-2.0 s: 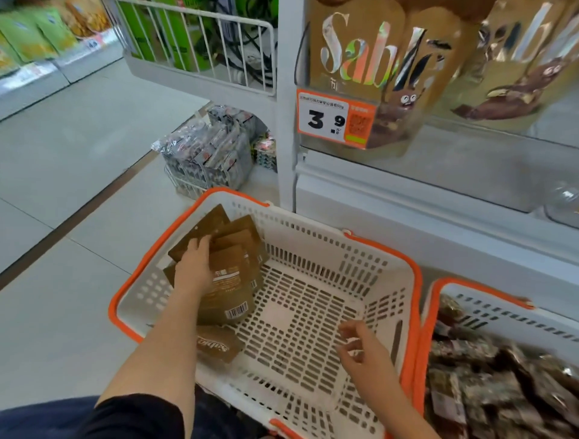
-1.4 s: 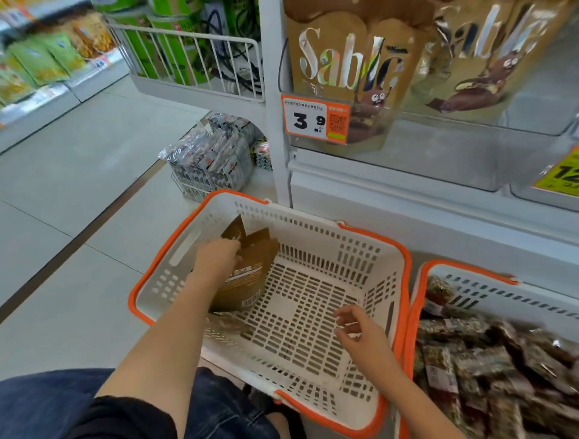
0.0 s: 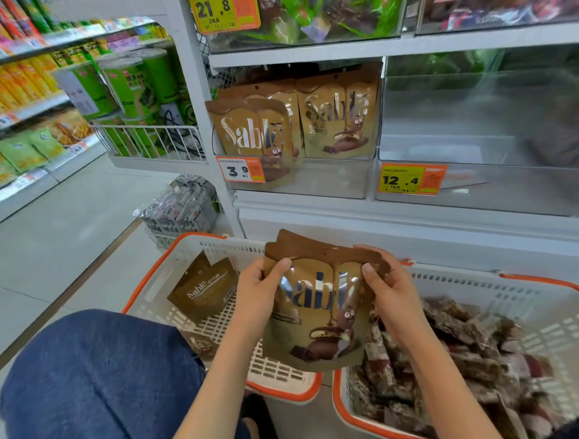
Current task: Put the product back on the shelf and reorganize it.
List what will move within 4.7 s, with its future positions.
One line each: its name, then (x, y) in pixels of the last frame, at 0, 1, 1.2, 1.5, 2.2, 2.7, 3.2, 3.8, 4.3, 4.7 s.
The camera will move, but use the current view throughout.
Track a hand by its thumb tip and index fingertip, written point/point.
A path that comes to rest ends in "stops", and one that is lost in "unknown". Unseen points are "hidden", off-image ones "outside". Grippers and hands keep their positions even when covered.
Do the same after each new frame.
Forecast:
stack of brown Sable pouches: (318, 303) (326, 83) (332, 92) (336, 134) stops
pair of brown Sable pouches: (201, 344) (201, 344) (201, 344) (201, 344) (201, 344) (201, 344) (198, 342) (213, 299) (238, 288) (301, 273)
left hand: (286, 259)/(282, 277) (274, 76)/(258, 105) (287, 75)/(269, 98) (300, 119)/(286, 131) (298, 121)/(290, 113) (251, 181)/(253, 171) (188, 331)/(198, 313) (202, 285)/(203, 278) (226, 270)/(231, 270) (290, 234)/(282, 237)
right hand: (359, 263)/(353, 249) (374, 18)/(368, 11) (374, 40)/(366, 34) (364, 101)/(369, 105) (366, 102)/(379, 68) (324, 191)/(322, 165) (272, 310)/(275, 291) (277, 322)/(279, 307) (281, 284)/(279, 270) (322, 223)/(321, 234)

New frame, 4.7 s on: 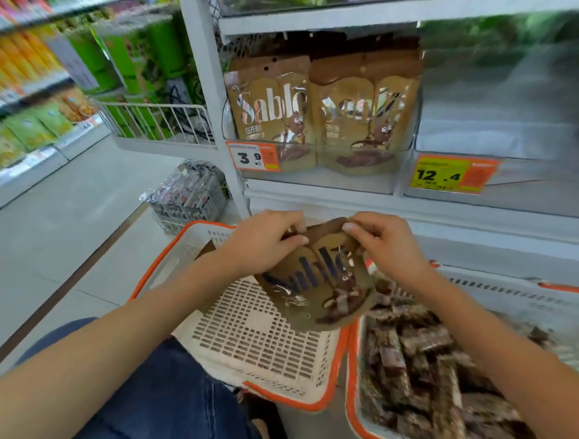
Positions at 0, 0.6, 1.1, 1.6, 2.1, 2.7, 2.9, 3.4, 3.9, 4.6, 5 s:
pair of brown Sable pouches: (318, 279) (366, 235) (413, 267) (380, 304) (391, 241) (363, 70) (372, 66) (358, 130) (362, 120) (360, 129) (365, 128)
left hand: (307, 234)/(299, 238) (348, 204)/(354, 189) (369, 234)/(376, 238) (366, 254)/(380, 255) (322, 216)/(327, 211) (304, 53)/(301, 57) (314, 36)/(307, 51) (311, 117)/(308, 116) (311, 106)/(307, 114) (311, 124)/(319, 120) (274, 137)/(284, 120)
right hand: (344, 223)/(343, 235) (378, 238)/(371, 222) (351, 267)/(343, 248) (390, 262)/(392, 255) (419, 199)/(421, 203) (401, 40)/(404, 35) (412, 34)/(414, 34) (383, 120)/(379, 95) (402, 49)/(400, 68) (401, 88)/(400, 80) (423, 99)/(430, 79)

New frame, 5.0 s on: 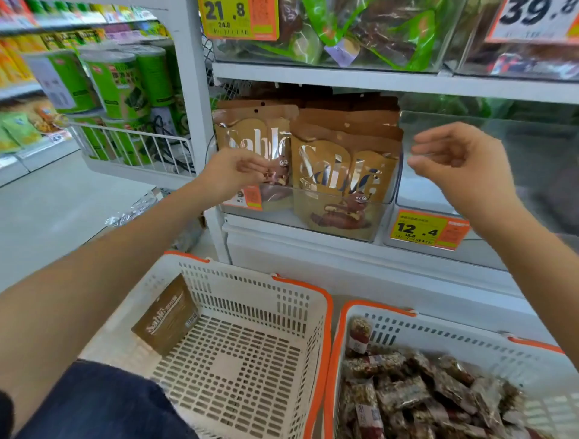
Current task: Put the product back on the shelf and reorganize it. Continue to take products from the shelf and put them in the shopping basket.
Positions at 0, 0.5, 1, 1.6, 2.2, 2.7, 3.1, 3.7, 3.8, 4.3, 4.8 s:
brown Sable pouch: (166, 315) (160, 312) (171, 311) (261, 251) (234, 96) (257, 142) (256, 150) (251, 164) stops
white basket with orange handles: (226, 353) (226, 353) (226, 353) (226, 353) (226, 353) (226, 353) (226, 353) (226, 353) (226, 353) (226, 353) (184, 342)
white basket of snack bars: (448, 385) (448, 385) (448, 385) (448, 385) (448, 385) (448, 385) (448, 385) (448, 385) (448, 385) (474, 434) (413, 419)
left hand: (260, 178)/(271, 162) (148, 310)/(148, 296) (167, 302)/(164, 319) (241, 183)/(256, 220) (215, 164)/(201, 127) (217, 170)/(217, 140) (218, 147)/(215, 155) (239, 210)/(235, 191) (266, 251)/(264, 235) (335, 397)/(326, 348) (272, 377)/(269, 332)
right hand: (407, 160)/(414, 143) (254, 323)/(256, 308) (233, 345)/(233, 333) (292, 220)/(278, 229) (277, 73)/(263, 69) (287, 135)/(279, 141) (285, 148)/(290, 159) (323, 212)/(329, 196) (360, 277)/(366, 262) outside/(418, 418) outside/(394, 411)

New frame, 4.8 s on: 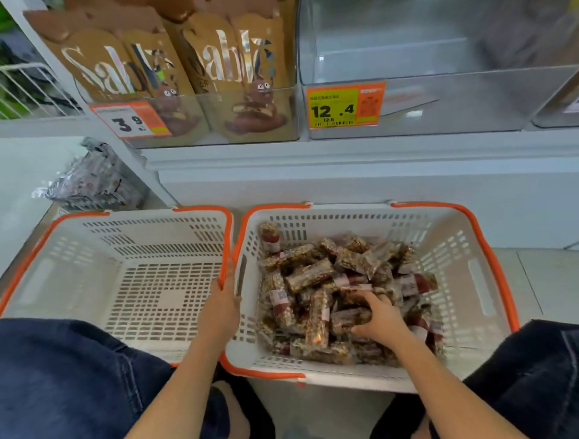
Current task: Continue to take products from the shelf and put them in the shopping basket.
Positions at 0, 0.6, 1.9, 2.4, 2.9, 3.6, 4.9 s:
white basket with orange handles: (136, 285) (149, 260) stops
white basket of snack bars: (362, 291) (352, 281) stops
nut bar with red and white label: (280, 299) (271, 297) (283, 298) (277, 288) (287, 288) (308, 213) (342, 49)
nut bar with red and white label: (353, 319) (340, 324) (341, 272) (324, 271) (315, 269) (332, 194) (345, 35)
left hand: (238, 293)/(223, 257) (288, 311)/(273, 310) (312, 298)/(305, 279) (298, 279)/(295, 253) (336, 305)/(314, 260) (329, 205)/(324, 188) (280, 124)/(269, 93)
right hand: (347, 327)/(355, 291) (340, 342)/(350, 319) (334, 277)/(326, 273) (325, 280)/(322, 264) (317, 285)/(315, 259) (346, 212)/(324, 177) (347, 58)/(347, 25)

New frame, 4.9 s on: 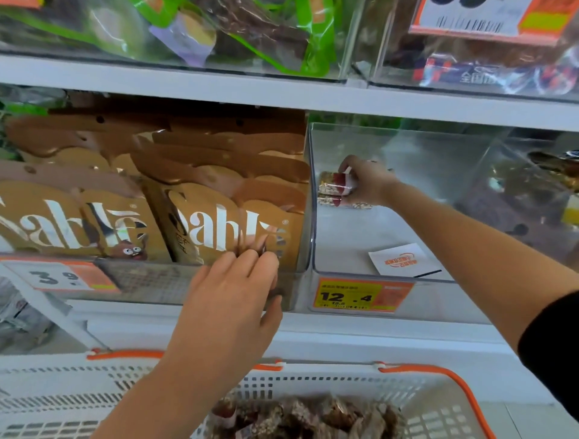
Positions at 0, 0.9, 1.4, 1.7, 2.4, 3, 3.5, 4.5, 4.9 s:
left hand: (278, 304)/(273, 285) (280, 304)/(275, 285) (280, 302)/(275, 285) (277, 301)/(271, 289) outside/(252, 438) outside outside outside outside
right hand: (341, 204)/(342, 174) (346, 190)/(345, 170) (347, 194)/(347, 163) (348, 192)/(349, 161) outside/(315, 428) outside outside outside outside

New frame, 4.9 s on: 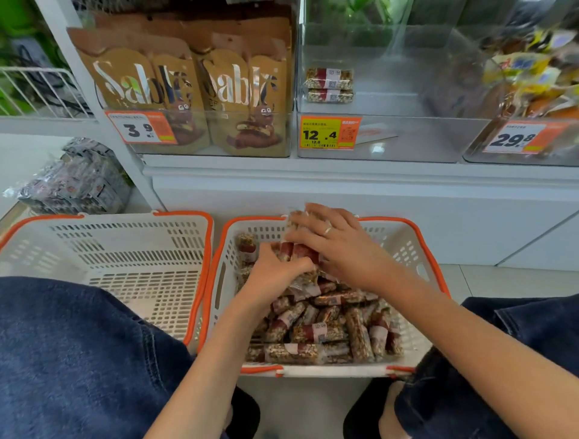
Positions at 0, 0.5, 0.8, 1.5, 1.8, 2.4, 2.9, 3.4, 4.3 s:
nut bar with red and white label: (289, 249) (328, 134) (358, 71) (327, 104) stops
nut bar with red and white label: (306, 253) (338, 131) (369, 65) (326, 92) (326, 89) (329, 76) (330, 92) stops
nut bar with red and white label: (285, 282) (285, 282) (285, 282) (285, 282) (285, 282) (285, 282) (285, 282) (284, 284) (292, 251)
nut bar with red and white label: (323, 270) (323, 270) (323, 270) (323, 270) (323, 270) (323, 270) (323, 270) (325, 269) (335, 249)
left hand: (315, 260)/(289, 241) (293, 145)/(288, 143) (273, 142)/(274, 125) (270, 144)/(267, 128) (272, 145)/(269, 126) (270, 150)/(268, 131) (283, 225)/(273, 214) (265, 275)/(267, 258) (291, 230)/(285, 239)
right hand: (322, 258)/(289, 234) (344, 139)/(337, 111) (359, 91)/(369, 68) (324, 106)/(330, 79) (326, 104)/(334, 78) (327, 87)/(335, 64) (325, 228)/(335, 218) (325, 277)/(334, 246) (347, 248)/(351, 251)

